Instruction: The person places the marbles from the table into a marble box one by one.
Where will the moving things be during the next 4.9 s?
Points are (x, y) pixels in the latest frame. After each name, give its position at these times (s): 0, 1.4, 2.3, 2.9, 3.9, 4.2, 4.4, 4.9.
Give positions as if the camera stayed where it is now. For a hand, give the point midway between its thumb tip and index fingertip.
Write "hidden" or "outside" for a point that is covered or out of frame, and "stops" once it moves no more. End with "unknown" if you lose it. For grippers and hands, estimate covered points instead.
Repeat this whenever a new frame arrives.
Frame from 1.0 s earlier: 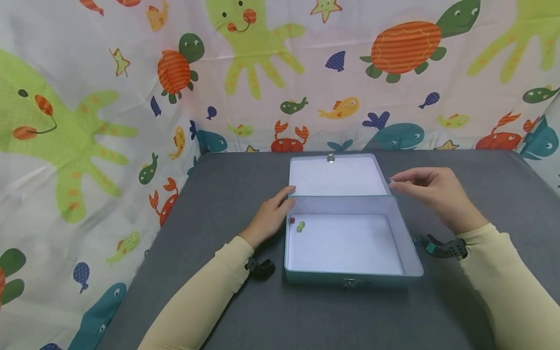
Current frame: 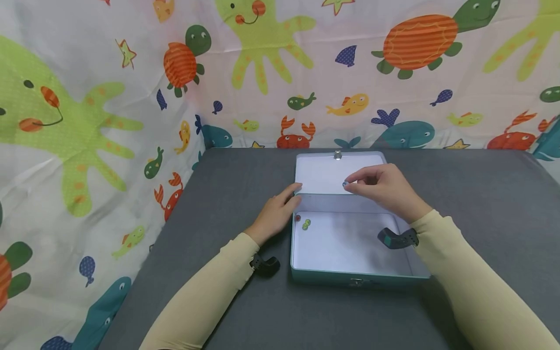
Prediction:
blue glass marble: (345, 185) (306, 212) (308, 228) stops
right hand: (346, 186) (309, 215) (310, 230) (312, 230) (313, 223) (314, 213) (320, 204) (338, 200)

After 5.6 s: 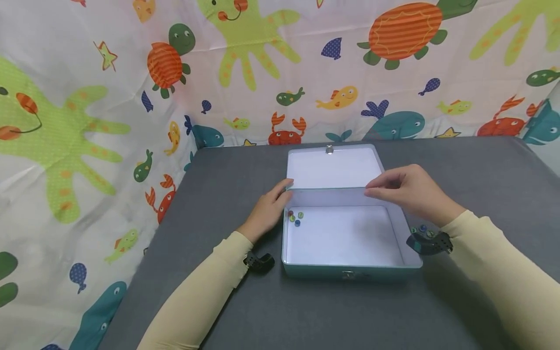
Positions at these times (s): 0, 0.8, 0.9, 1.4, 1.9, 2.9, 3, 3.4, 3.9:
green glass marble: hidden (414, 230) (414, 230) (414, 230) (415, 225) (414, 225) (414, 223) (418, 206) (399, 193)
right hand: (366, 193) (394, 204) (398, 205) (412, 215) (415, 226) (416, 225) (417, 223) (420, 208) (401, 196)

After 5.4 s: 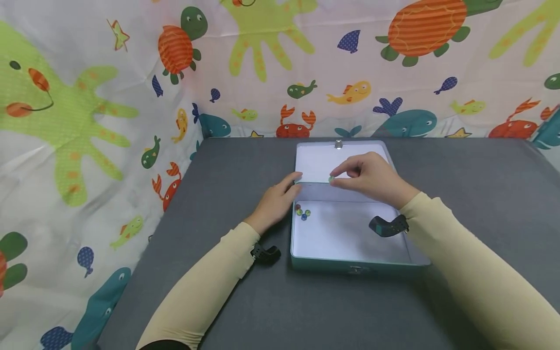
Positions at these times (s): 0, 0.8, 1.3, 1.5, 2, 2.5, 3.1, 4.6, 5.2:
green glass marble: (332, 179) (310, 191) (309, 205) (309, 210) (309, 213) (307, 212) (310, 213) (313, 238) (313, 238)
right hand: (333, 183) (312, 193) (310, 207) (311, 211) (311, 213) (310, 215) (315, 215) (334, 208) (363, 209)

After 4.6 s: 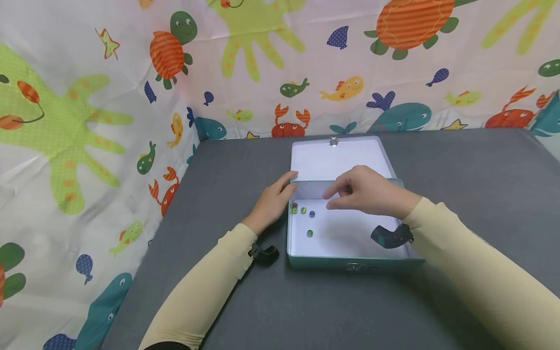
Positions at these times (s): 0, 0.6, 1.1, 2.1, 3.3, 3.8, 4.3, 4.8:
blue glass marble: (428, 219) (428, 219) (428, 219) (428, 219) (428, 219) (428, 218) (427, 209) (424, 192)
right hand: (329, 205) (357, 204) (381, 207) (420, 206) (428, 218) (427, 219) (427, 212) (424, 196)

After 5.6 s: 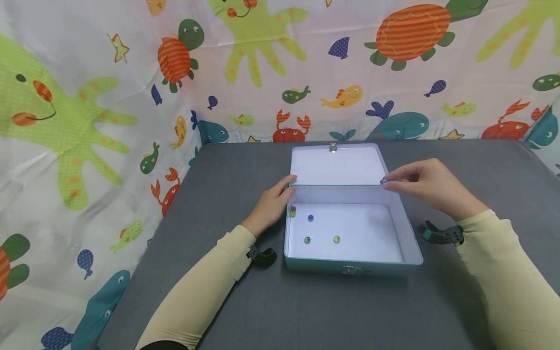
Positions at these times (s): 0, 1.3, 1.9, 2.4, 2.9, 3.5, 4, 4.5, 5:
blue glass marble: (383, 182) (321, 182) (312, 204) (316, 212) (318, 215) (319, 215) (318, 222) stops
right hand: (385, 185) (325, 186) (315, 207) (318, 214) (322, 217) (321, 217) (315, 205) (323, 195) (342, 191)

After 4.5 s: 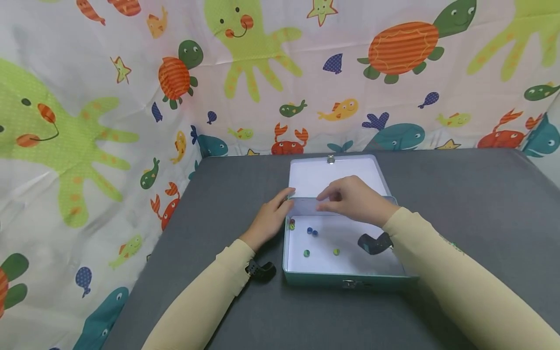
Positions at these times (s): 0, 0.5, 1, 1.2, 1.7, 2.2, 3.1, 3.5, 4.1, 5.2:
blue glass marble: hidden hidden hidden hidden hidden (424, 241) (424, 241) (425, 241) (423, 240) (416, 204)
right hand: (320, 206) (339, 202) (359, 204) (367, 206) (386, 211) (407, 221) (421, 244) (423, 244) (421, 243) (416, 209)

